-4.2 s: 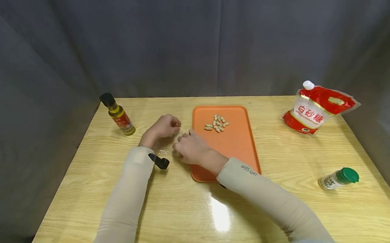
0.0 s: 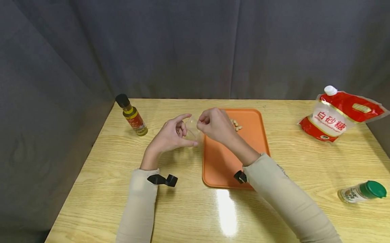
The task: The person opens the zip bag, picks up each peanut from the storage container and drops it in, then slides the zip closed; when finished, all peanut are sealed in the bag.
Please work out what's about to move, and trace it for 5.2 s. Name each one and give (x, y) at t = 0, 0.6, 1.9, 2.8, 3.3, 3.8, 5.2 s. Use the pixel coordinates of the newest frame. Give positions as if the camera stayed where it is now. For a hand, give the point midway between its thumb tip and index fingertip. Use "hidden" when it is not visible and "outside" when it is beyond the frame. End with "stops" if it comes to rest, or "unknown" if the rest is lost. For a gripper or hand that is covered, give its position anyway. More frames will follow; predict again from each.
peanut in shell: hidden hidden (231, 132) (209, 116) (197, 120) (192, 123) hidden
right hand: (200, 123) (200, 123) (231, 132) (208, 117) (198, 120) (193, 123) (236, 128)

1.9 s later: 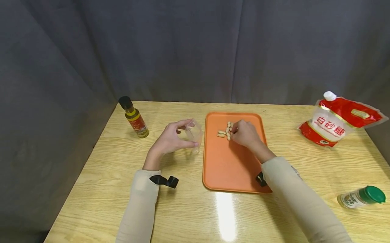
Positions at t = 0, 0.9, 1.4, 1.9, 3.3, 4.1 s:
peanut in shell: (232, 135) (210, 119) (198, 123) (193, 126) hidden hidden
peanut in shell: hidden hidden hidden hidden (238, 130) (225, 122)
right hand: (232, 135) (209, 119) (200, 123) (194, 126) (237, 131) (223, 122)

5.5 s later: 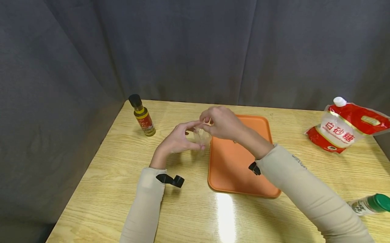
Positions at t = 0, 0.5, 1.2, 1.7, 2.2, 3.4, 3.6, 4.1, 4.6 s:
peanut in shell: hidden hidden (238, 132) (238, 132) (228, 122) (200, 127) hidden hidden hidden
right hand: (201, 125) (230, 121) (235, 131) (236, 130) (226, 122) (200, 128) (205, 124) (237, 120) (242, 125)

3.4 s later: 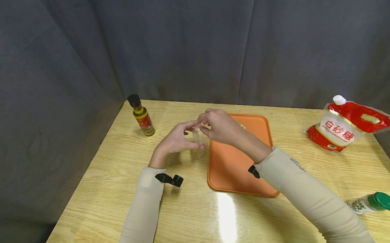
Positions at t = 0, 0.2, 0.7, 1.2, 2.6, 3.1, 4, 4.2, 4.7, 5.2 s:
peanut in shell: (243, 127) (243, 127) (243, 127) (243, 125) (211, 117) (201, 124) hidden hidden hidden hidden
right hand: (199, 127) (205, 123) (237, 120) (242, 124) (210, 120) (201, 126) (226, 117) (232, 122) (234, 126) (234, 126)

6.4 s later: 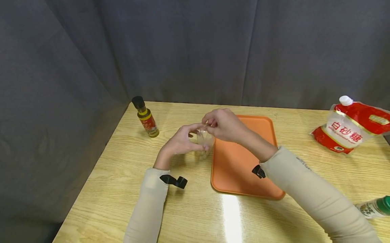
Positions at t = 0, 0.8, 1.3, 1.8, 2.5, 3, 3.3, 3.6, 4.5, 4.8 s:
peanut in shell: (238, 139) (238, 139) (238, 139) (238, 138) (235, 128) (211, 125) (207, 127) hidden hidden hidden
right hand: (205, 127) (210, 124) (234, 130) (236, 137) (232, 127) (213, 126) (207, 127) (205, 128) (233, 121) (232, 126)

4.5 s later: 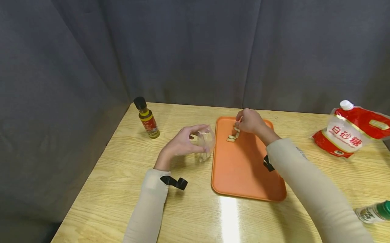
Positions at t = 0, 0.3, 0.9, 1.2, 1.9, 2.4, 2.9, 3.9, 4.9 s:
peanut in shell: (236, 128) (236, 128) (236, 127) (231, 129) (210, 128) (208, 131) hidden hidden hidden
peanut in shell: (237, 135) (237, 135) (237, 135) hidden hidden hidden hidden (238, 135) (211, 130)
right hand: (234, 123) (233, 128) (234, 128) (229, 131) (210, 129) (208, 132) (224, 125) (236, 135) (211, 131)

